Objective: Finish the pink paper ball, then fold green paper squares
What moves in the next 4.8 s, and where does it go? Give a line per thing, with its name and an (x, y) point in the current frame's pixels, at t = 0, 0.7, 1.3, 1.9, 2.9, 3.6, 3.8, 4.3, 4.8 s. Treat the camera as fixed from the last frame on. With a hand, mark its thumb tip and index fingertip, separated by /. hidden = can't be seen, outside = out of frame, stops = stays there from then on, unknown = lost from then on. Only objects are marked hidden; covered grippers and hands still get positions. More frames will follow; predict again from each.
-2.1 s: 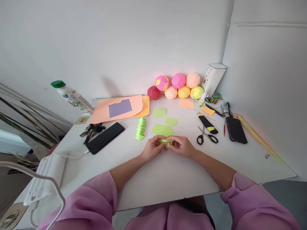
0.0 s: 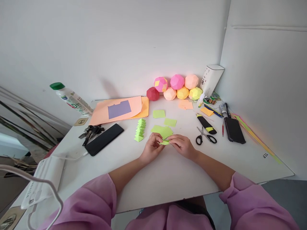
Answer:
left hand: (165, 145)/(162, 143) (166, 144)/(167, 141) (166, 143)/(166, 143) (168, 145)/(165, 146) (165, 142)/(162, 145) (166, 142)/(167, 146) (166, 142)/(168, 147) (167, 145)/(169, 148) (168, 146)/(167, 150)

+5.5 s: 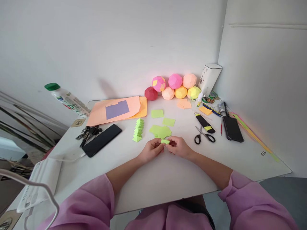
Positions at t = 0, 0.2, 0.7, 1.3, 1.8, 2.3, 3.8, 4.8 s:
left hand: (166, 144)/(162, 147) (166, 144)/(162, 148) (164, 142)/(160, 146) (162, 140)/(160, 142) (164, 140)/(165, 140) (165, 144)/(167, 139) (166, 148)/(166, 137) (163, 139)/(161, 144)

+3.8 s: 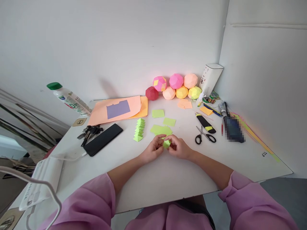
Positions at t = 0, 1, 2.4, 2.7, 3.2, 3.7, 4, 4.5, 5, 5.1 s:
folded green paper unit: (166, 144) (165, 144) (166, 140) (166, 140) (167, 144) (167, 146) (167, 146) (164, 142) (165, 139) (166, 136)
left hand: (167, 148)/(166, 137) (164, 139)/(161, 144) (166, 144)/(169, 139) (166, 145)/(169, 138) (167, 149)/(168, 139) (166, 149)/(169, 140) (167, 146)/(169, 141) (163, 140)/(167, 140) (164, 140)/(164, 146) (169, 149)/(171, 152)
right hand: (169, 149)/(165, 142) (167, 149)/(166, 147) (167, 145)/(168, 146) (167, 144)/(171, 141) (168, 149)/(168, 140) (169, 151)/(166, 145) (170, 150)/(166, 145) (169, 143)/(166, 142) (169, 139)/(170, 141) (171, 137)/(172, 139)

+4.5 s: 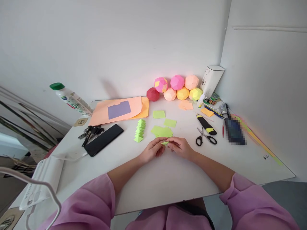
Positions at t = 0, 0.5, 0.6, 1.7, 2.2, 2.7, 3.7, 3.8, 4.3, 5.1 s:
folded green paper unit: (165, 143) (166, 140) (167, 137) (138, 140) stops
green paper square: (165, 132) (165, 132) (165, 132) (165, 132) (163, 133) (161, 134) (161, 134) (162, 134) (161, 138) (164, 139)
left hand: (163, 141)/(167, 141) (165, 141)/(165, 147) (169, 151)/(171, 153) (177, 175)/(181, 157) (177, 175)/(182, 156) (177, 175)/(182, 156) (172, 156)/(174, 156) (169, 147)/(171, 150) (164, 137)/(166, 140) (167, 141)/(165, 145)
right hand: (169, 145)/(166, 143) (169, 140)/(171, 142) (171, 138)/(172, 140) (143, 138)/(143, 142) (155, 133)/(154, 133) (159, 138)/(158, 132) (163, 136)/(161, 140) (164, 135)/(161, 138) (163, 144)/(161, 144) (164, 141)/(165, 142)

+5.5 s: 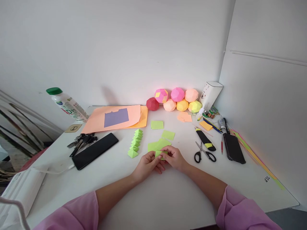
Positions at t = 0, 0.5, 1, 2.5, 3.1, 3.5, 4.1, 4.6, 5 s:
left hand: (163, 155)/(159, 159) (164, 154)/(159, 160) (164, 155)/(158, 160) (165, 155)/(160, 160) (165, 156)/(161, 161) (162, 152)/(158, 159) (166, 158)/(161, 161) (162, 158)/(158, 159) (162, 153)/(159, 152)
right hand: (160, 154)/(161, 153) (161, 153)/(161, 155) (161, 153)/(161, 156) (163, 160)/(160, 151) (164, 161)/(160, 151) (172, 149)/(170, 142) (164, 160)/(162, 149) (167, 157)/(164, 147) (165, 158)/(163, 149)

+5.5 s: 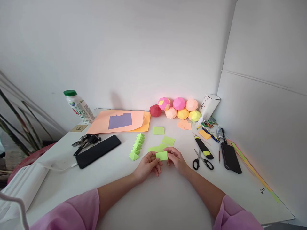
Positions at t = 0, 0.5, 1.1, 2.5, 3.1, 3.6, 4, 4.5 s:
right hand: (167, 154)/(165, 152) (165, 154)/(164, 154) (163, 159)/(163, 160) (163, 157)/(163, 155) (166, 155)/(168, 152) (162, 163)/(160, 160) (160, 165)/(159, 158) (162, 158)/(163, 160)

